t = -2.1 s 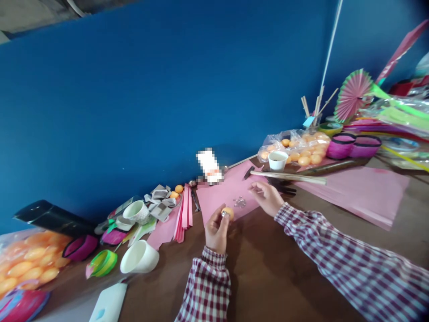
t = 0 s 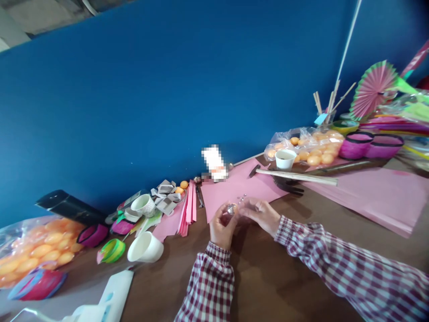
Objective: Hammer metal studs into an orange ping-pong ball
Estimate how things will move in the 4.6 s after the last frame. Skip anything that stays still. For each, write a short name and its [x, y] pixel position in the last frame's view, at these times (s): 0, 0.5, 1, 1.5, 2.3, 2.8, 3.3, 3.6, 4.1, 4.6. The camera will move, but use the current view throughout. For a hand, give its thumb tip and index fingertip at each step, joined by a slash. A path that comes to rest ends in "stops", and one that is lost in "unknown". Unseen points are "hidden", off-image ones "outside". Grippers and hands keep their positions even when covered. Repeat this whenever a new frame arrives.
left hand: [240, 216]/[230, 202] [241, 217]/[233, 203] [241, 216]/[233, 203] [240, 216]/[233, 203] [240, 218]/[233, 204] [240, 217]/[233, 204] [240, 218]/[233, 204] [241, 218]/[233, 203] [232, 212]/[230, 202] [225, 209]/[223, 203]
right hand: [240, 210]/[240, 209] [239, 211]/[238, 213] [239, 211]/[239, 215] [238, 212]/[239, 216] [239, 213]/[240, 215] [240, 214]/[234, 206] [239, 214]/[234, 207] [239, 211]/[235, 207] [241, 209]/[233, 203] [262, 200]/[252, 189]

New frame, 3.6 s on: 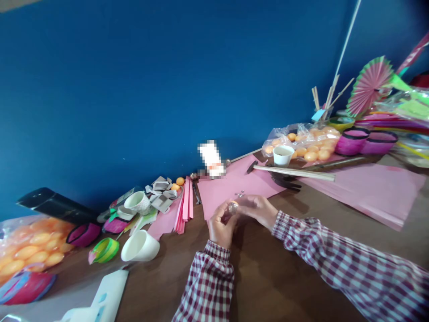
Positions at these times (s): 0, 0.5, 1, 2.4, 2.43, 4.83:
orange ping-pong ball with metal studs: [233, 207] [230, 206] [224, 208] [222, 208] [223, 209] hidden
small hammer with pale wooden handle: [290, 172] [290, 172] [290, 172] [278, 237] stops
left hand: [239, 214]/[231, 199] [230, 208]/[228, 198] [223, 206]/[221, 199] [229, 209]/[220, 197] [229, 209]/[220, 196] unknown
right hand: [237, 208]/[233, 204] [239, 206]/[232, 199] [261, 196]/[250, 185] [300, 245]/[280, 228] [299, 245]/[280, 228] [296, 247]/[277, 228]

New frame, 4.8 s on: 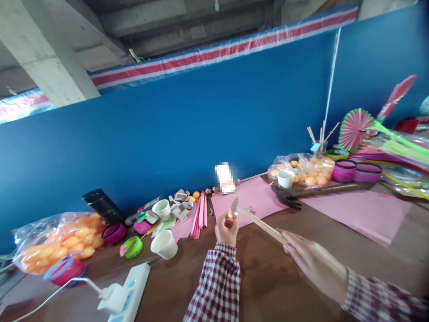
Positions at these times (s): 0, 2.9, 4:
small hammer with pale wooden handle: [278, 236] hidden [281, 189]

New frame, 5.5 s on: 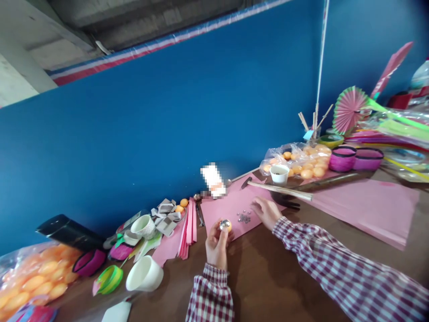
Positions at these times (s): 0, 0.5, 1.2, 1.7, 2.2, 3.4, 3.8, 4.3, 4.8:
right hand: [252, 205]/[252, 207] [239, 223]/[241, 224] [237, 225]/[237, 225] [237, 226]/[238, 229] stops

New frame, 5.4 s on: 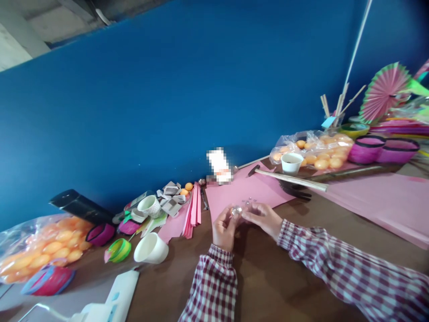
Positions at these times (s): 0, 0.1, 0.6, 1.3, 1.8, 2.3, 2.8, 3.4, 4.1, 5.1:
left hand: [238, 215]/[235, 205] [238, 215]/[235, 205] [237, 216]/[234, 205] [238, 216]/[235, 205] [238, 217]/[236, 205] [237, 216]/[235, 204] [232, 214]/[235, 204] [235, 214]/[234, 209] [242, 217]/[243, 210] [236, 214]/[242, 210]
right hand: [242, 214]/[242, 216] [242, 214]/[242, 216] [242, 214]/[243, 215] [243, 214]/[240, 207] [243, 214]/[239, 209] [241, 215]/[240, 207] [241, 218]/[239, 207] [242, 217]/[236, 207] [244, 223]/[235, 210] [243, 220]/[236, 204]

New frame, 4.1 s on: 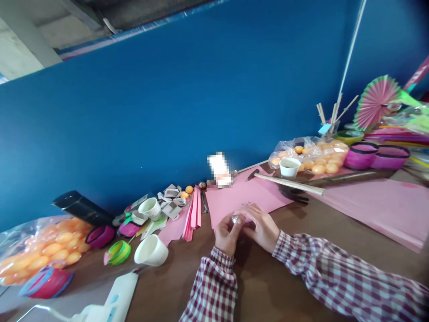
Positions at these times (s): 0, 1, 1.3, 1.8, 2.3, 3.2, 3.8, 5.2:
orange ping-pong ball with metal studs: [238, 219] [240, 216] [240, 216] [241, 218] [226, 213] [209, 211] stops
small hammer with pale wooden handle: [286, 182] [286, 182] [286, 182] [286, 182] [286, 184] [254, 207] stops
left hand: [241, 220]/[242, 213] [235, 216]/[241, 213] [240, 221]/[243, 214] [238, 217]/[243, 212] [223, 213]/[224, 205] [206, 212]/[207, 205] [204, 213]/[209, 209] [204, 214]/[206, 210]
right hand: [243, 225]/[234, 213] [242, 222]/[236, 207] [242, 220]/[236, 211] [239, 225]/[235, 205] [284, 190]/[277, 181] [265, 213]/[258, 203] [263, 217]/[254, 203] [263, 216]/[255, 201]

